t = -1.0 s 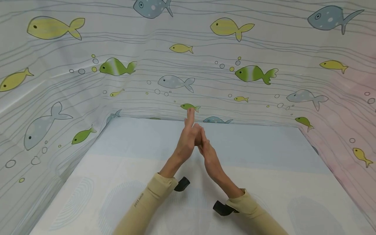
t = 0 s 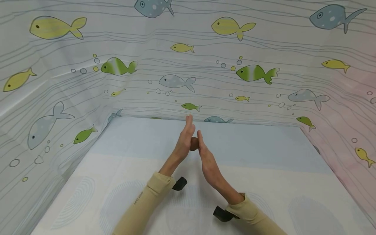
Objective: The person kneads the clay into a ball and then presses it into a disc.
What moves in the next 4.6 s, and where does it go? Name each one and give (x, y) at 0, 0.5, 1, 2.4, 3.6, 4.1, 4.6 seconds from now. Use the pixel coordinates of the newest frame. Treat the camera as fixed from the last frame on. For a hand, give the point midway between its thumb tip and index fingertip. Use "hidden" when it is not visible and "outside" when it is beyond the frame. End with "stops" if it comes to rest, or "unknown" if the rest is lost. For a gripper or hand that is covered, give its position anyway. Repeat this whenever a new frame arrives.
brown clay ball: (194, 144) (204, 144) (204, 144) (198, 144) (197, 147) (203, 144) (205, 142)
left hand: (189, 121) (201, 131) (201, 133) (195, 121) (193, 127) (199, 133) (201, 133)
right hand: (196, 139) (206, 128) (208, 126) (194, 145) (199, 136) (205, 127) (209, 124)

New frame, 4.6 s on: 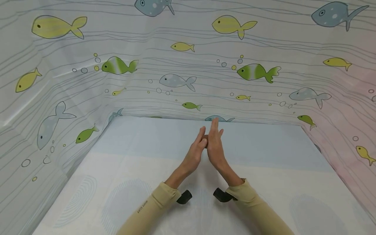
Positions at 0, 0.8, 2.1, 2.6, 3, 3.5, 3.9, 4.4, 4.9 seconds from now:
brown clay ball: (206, 142) (210, 140) (200, 142) (193, 144) (197, 144) (201, 143) (205, 142) stops
left hand: (201, 133) (206, 133) (193, 121) (190, 123) (193, 127) (197, 131) (200, 133) stops
right hand: (209, 123) (207, 130) (202, 135) (196, 141) (199, 136) (204, 128) (208, 122) (213, 121) (214, 123)

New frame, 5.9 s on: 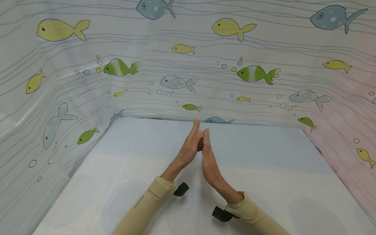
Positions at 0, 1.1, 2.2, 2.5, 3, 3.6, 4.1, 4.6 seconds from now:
brown clay ball: (200, 144) (202, 145) (211, 142) (205, 143) (198, 144) (195, 145) (203, 145) (206, 144)
left hand: (195, 125) (198, 135) (207, 137) (203, 131) (194, 122) (191, 124) (199, 131) (203, 136)
right hand: (202, 136) (205, 128) (217, 125) (206, 132) (197, 142) (198, 144) (207, 135) (209, 130)

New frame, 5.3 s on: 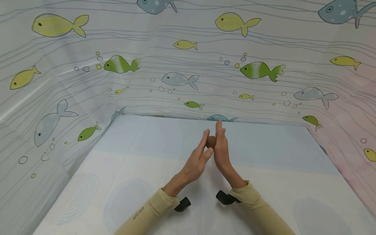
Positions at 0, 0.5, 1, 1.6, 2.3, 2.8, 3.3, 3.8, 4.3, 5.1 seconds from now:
brown clay ball: (211, 142) (208, 142) (202, 144) (196, 144) (201, 143) (206, 142) (210, 141) (210, 141) (206, 142) (201, 143)
left hand: (207, 139) (205, 133) (199, 123) (191, 120) (196, 127) (200, 132) (203, 136) (205, 136) (202, 131) (198, 120)
right hand: (216, 124) (206, 135) (201, 139) (199, 144) (203, 137) (202, 133) (206, 134) (206, 134) (203, 134) (202, 140)

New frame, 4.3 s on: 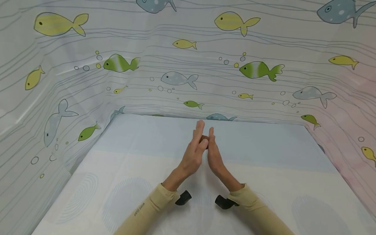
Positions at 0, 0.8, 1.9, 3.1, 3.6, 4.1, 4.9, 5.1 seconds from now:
left hand: (202, 131) (198, 120) (199, 132) (202, 136) (201, 132) (194, 123) (193, 128) (195, 131)

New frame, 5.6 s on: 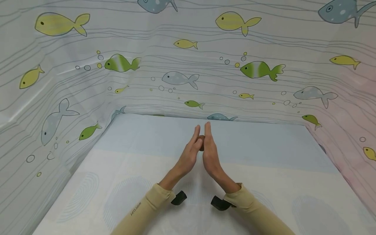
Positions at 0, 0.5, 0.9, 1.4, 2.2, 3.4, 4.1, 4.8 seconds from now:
brown clay ball: (201, 143) (204, 142) (203, 140) (201, 142) (200, 144) (210, 139) (205, 144) (203, 148)
left hand: (196, 133) (197, 133) (197, 129) (195, 122) (196, 126) (205, 131) (200, 124) (198, 126)
right hand: (203, 129) (205, 126) (199, 134) (199, 135) (203, 136) (216, 123) (206, 138) (206, 145)

